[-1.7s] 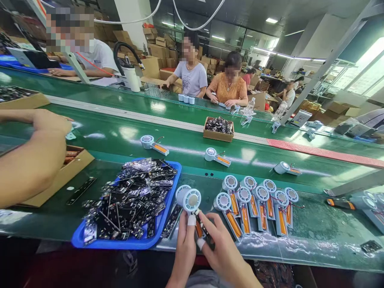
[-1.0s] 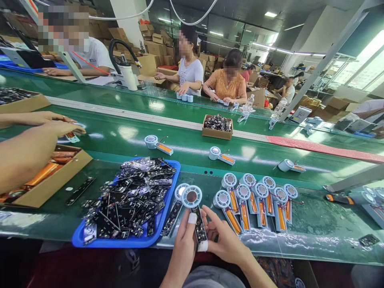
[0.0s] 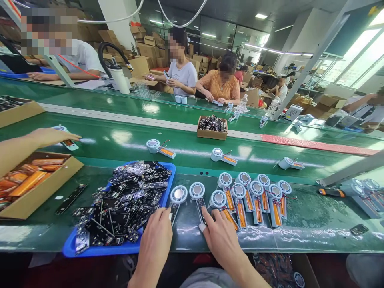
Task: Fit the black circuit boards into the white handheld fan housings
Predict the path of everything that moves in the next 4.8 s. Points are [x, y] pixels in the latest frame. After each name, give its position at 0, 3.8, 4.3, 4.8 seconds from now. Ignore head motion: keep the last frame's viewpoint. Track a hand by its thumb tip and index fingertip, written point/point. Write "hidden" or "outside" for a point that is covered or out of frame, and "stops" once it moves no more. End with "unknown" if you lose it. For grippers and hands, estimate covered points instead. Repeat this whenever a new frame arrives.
white handheld fan housing: [199, 202] [278, 155] stops
white handheld fan housing: [176, 202] [272, 158] stops
white handheld fan housing: [159, 149] [161, 158] [189, 201] [191, 206]
white handheld fan housing: [222, 157] [175, 152] [200, 188] [200, 192]
left hand: [165, 217]/[174, 211] [192, 205]/[190, 198] [152, 218]/[157, 208] [137, 212]/[140, 207]
right hand: [208, 226]/[201, 208] [160, 172]/[169, 169] [192, 215]/[193, 201] [214, 216]/[203, 207]

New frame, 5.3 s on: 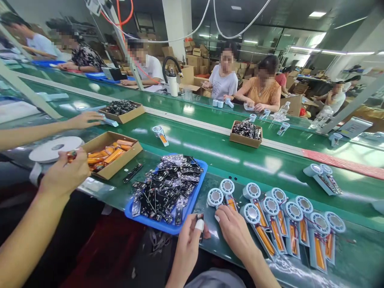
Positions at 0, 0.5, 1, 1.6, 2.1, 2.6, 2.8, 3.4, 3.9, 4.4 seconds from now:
white handheld fan housing: [217, 203] [216, 203] [212, 211] [212, 217] [213, 221] [213, 222] [214, 222] [213, 221] [213, 221] [214, 225]
black circuit board: [200, 219] [211, 215] [204, 222] [201, 224] [202, 231] [198, 232] [199, 232] [201, 235] [202, 236] [204, 236]
left hand: [202, 222]/[203, 222] [217, 214]/[218, 218] [213, 219]/[211, 227] [211, 223]/[207, 235] [207, 232]/[210, 236] [207, 229]/[205, 238] [207, 230]/[203, 248] [202, 239]/[202, 253] [198, 243]/[204, 248] [199, 243]/[205, 249]
right hand: [224, 216]/[215, 216] [228, 217]/[219, 209] [218, 227]/[208, 214] [217, 230]/[207, 225] [219, 230]/[211, 230] [213, 235]/[206, 233] [211, 236]/[205, 237] [211, 235]/[206, 240] [210, 233]/[208, 242] [211, 234]/[203, 235]

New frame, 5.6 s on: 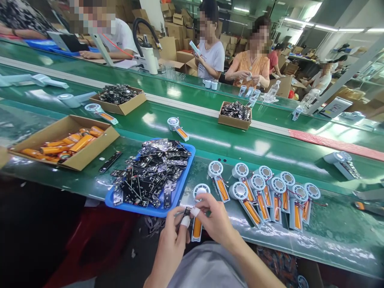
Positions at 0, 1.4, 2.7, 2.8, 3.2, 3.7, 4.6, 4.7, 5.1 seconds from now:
black circuit board: [185, 214] [178, 224] [182, 223] [182, 223] [189, 216] [189, 216] [217, 228] [217, 228] [220, 210]
left hand: [183, 219]/[185, 211] [187, 219]/[193, 215] [185, 223]/[188, 214] [185, 223]/[188, 214] [184, 226]/[191, 214] [184, 220]/[193, 214] [194, 205]/[204, 199] [203, 213]/[203, 200] [199, 209]/[197, 200]
right hand: [197, 208]/[190, 202] [199, 209]/[191, 213] [199, 214]/[191, 214] [199, 214]/[192, 215] [197, 213]/[190, 216] [196, 212]/[187, 214] [214, 206]/[210, 207] [217, 206]/[211, 206] [215, 211]/[211, 202]

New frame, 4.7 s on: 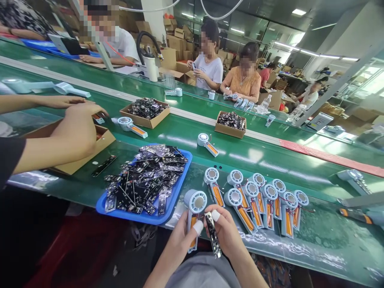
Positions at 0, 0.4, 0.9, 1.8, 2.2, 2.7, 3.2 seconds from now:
white handheld fan housing: [194, 214] [193, 208] [197, 210] [198, 200] [197, 194] [196, 193] [195, 190]
black circuit board: [213, 234] [215, 216] [203, 223] [207, 219] [201, 216] [199, 206] [197, 203]
left hand: [199, 219]/[199, 206] [195, 215]/[193, 207] [191, 213]/[197, 205] [196, 209]/[195, 201] [197, 205]/[192, 195] [196, 206]/[202, 201] [193, 199]/[198, 206]
right hand: [213, 211]/[207, 212] [211, 216]/[207, 208] [198, 225]/[207, 244] [206, 226]/[204, 209] [203, 224]/[199, 201] [205, 219]/[201, 197] [205, 216]/[202, 197]

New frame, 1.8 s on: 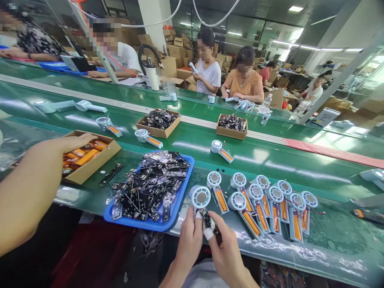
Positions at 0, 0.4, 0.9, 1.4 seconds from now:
white handheld fan housing: [200, 205] [200, 199] [199, 197] [198, 194]
black circuit board: [210, 225] [204, 222] [203, 211] [200, 208]
left hand: [199, 214]/[198, 206] [200, 210]/[195, 200] [199, 212]/[205, 206] [195, 204]/[201, 211]
right hand: [209, 232]/[206, 214] [207, 230]/[202, 206] [209, 224]/[204, 202] [209, 221]/[205, 202]

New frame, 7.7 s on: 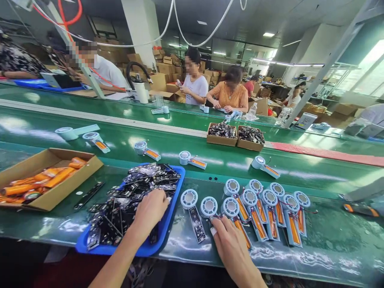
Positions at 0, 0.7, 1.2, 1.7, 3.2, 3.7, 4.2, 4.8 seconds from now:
white handheld fan housing: [212, 214] [210, 208] [210, 216] [212, 221] [208, 224] [208, 218] [209, 218] [210, 228]
black circuit board: hidden hidden [169, 212] [209, 236] [196, 232] [198, 229] [198, 235] [196, 238]
left hand: [164, 196]/[165, 202] [160, 188]/[168, 189] [170, 206]/[168, 201] [208, 244]/[202, 223] [208, 230]/[199, 248] [192, 237]/[198, 229] [193, 245]/[201, 238] [190, 245]/[200, 250]
right hand: [221, 229]/[210, 222] [220, 227]/[210, 230] [222, 231]/[212, 228] [217, 231]/[213, 231] [214, 236]/[204, 233] [208, 234]/[204, 238] [204, 233]/[203, 243] [207, 233]/[199, 236]

